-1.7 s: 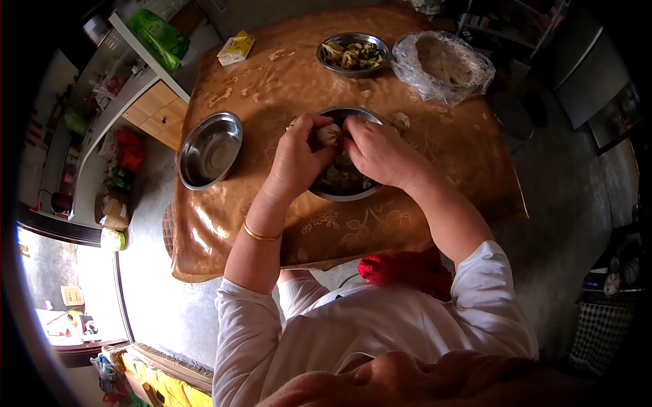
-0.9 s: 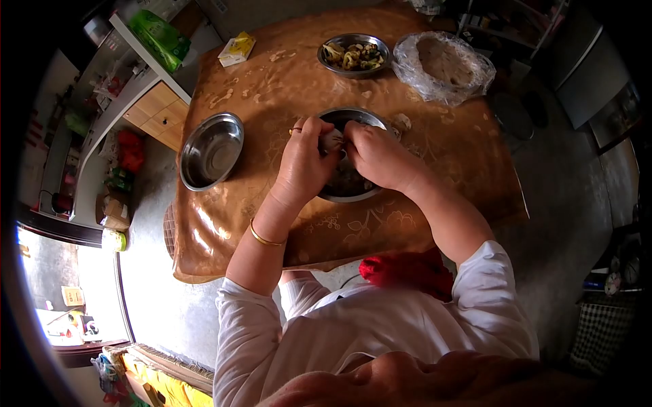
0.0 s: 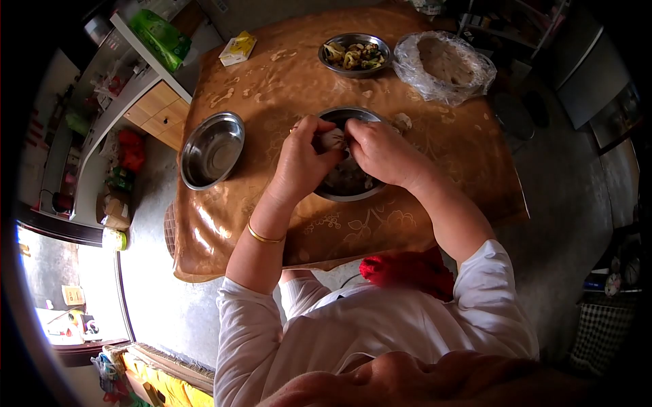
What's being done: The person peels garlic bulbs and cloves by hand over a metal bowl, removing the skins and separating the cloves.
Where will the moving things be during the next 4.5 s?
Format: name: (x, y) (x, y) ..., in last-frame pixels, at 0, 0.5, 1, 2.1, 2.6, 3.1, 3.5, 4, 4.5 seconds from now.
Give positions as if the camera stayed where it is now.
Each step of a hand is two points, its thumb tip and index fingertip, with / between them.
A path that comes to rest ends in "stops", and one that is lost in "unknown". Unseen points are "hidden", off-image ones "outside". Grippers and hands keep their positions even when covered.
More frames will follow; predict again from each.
right hand: (353, 141)/(354, 139) (351, 138)/(357, 134) (352, 144)/(354, 137) (357, 156)/(355, 148) (351, 143)/(355, 136) (348, 148)/(355, 142) (352, 151)/(356, 147) (350, 148)/(352, 140) (349, 141)/(351, 136)

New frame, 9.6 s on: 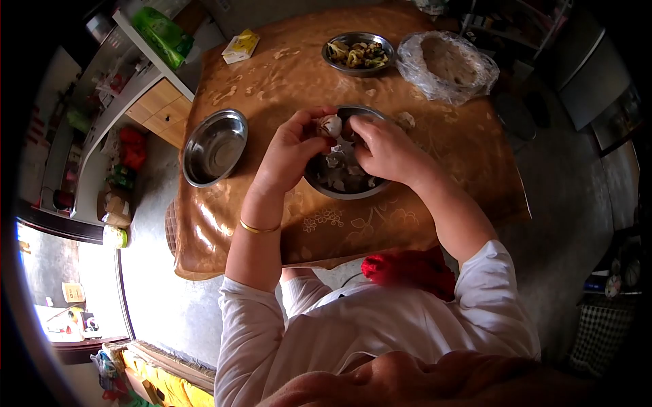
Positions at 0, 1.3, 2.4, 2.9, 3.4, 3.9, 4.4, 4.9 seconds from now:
large garlic bulb: (329, 127) (340, 140) (345, 182) (339, 196) (338, 184) (340, 182) (340, 174) (339, 170)
left hand: (327, 141)/(332, 113) (340, 155)/(346, 124) (339, 192)/(349, 169) (333, 215)/(348, 181) (337, 200)/(340, 166) (337, 198)/(338, 161) (341, 194)/(338, 159) (328, 180)/(344, 157)
right hand: (355, 140)/(352, 131) (353, 140)/(351, 131) (359, 166)/(353, 159) (359, 187)/(353, 183) (356, 189)/(356, 181) (359, 185)/(356, 173) (361, 179)/(357, 169) (364, 179)/(361, 171)

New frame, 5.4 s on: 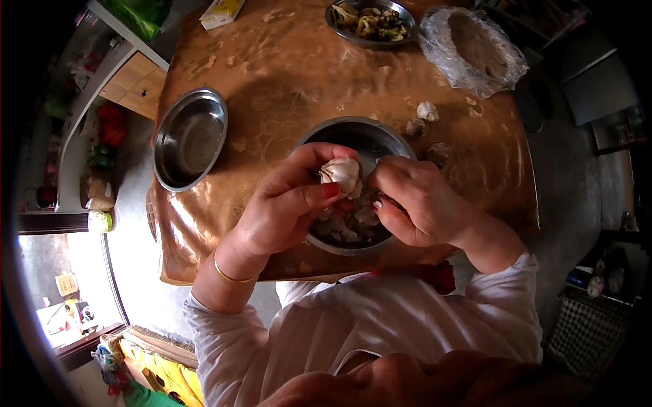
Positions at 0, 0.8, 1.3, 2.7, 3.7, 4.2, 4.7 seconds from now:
large garlic bulb: (341, 176) (357, 192) (352, 193) (357, 190) (363, 210) (361, 195) (369, 205)
left hand: (329, 188)/(348, 153) (352, 216)/(355, 169) (344, 215)/(354, 178) (350, 217)/(353, 172) (354, 234)/(362, 184) (352, 219)/(360, 169) (356, 226)/(366, 184)
right hand: (382, 201)/(381, 193) (380, 196)/(378, 183) (375, 200)/(382, 185) (383, 191)/(386, 177) (381, 187)/(383, 176) (387, 194)/(384, 179) (388, 190)/(385, 180)

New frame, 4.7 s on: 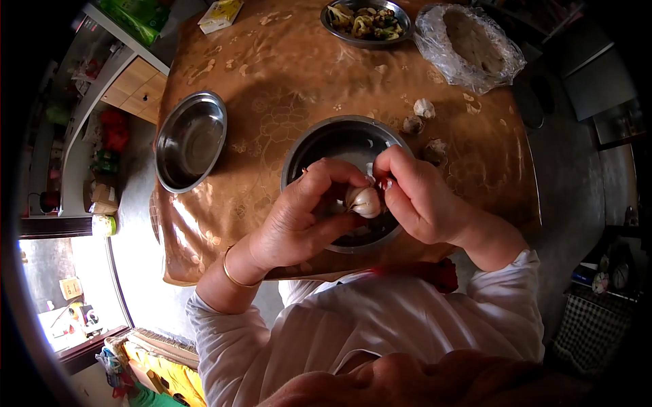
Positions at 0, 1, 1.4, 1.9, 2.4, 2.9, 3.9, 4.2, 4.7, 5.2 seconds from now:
large garlic bulb: (365, 200) (338, 169) (351, 184) (350, 197) (338, 178) (332, 177) (270, 135) (269, 138) (267, 144) (264, 151)
small garlic bulb: (413, 125) (413, 125) (413, 125) (413, 125) (413, 125) (413, 125) hidden hidden (394, 132) (351, 177)
left hand: (353, 222)/(361, 179) (327, 184)/(338, 146) (349, 208)/(350, 163) (336, 208)/(355, 176) (311, 183)/(343, 159) (324, 208)/(328, 154) (273, 138)/(271, 123) (275, 140)/(274, 124) (312, 174)/(323, 138) (341, 197)/(341, 160)
right hand: (384, 185)/(380, 176) (383, 192)/(379, 175) (374, 198)/(371, 182) (381, 193)/(381, 183) (373, 191)/(376, 170) (372, 203)/(374, 190) (423, 126)/(417, 114) (420, 127)/(412, 114) (412, 135)/(398, 115) (368, 178)/(360, 163)

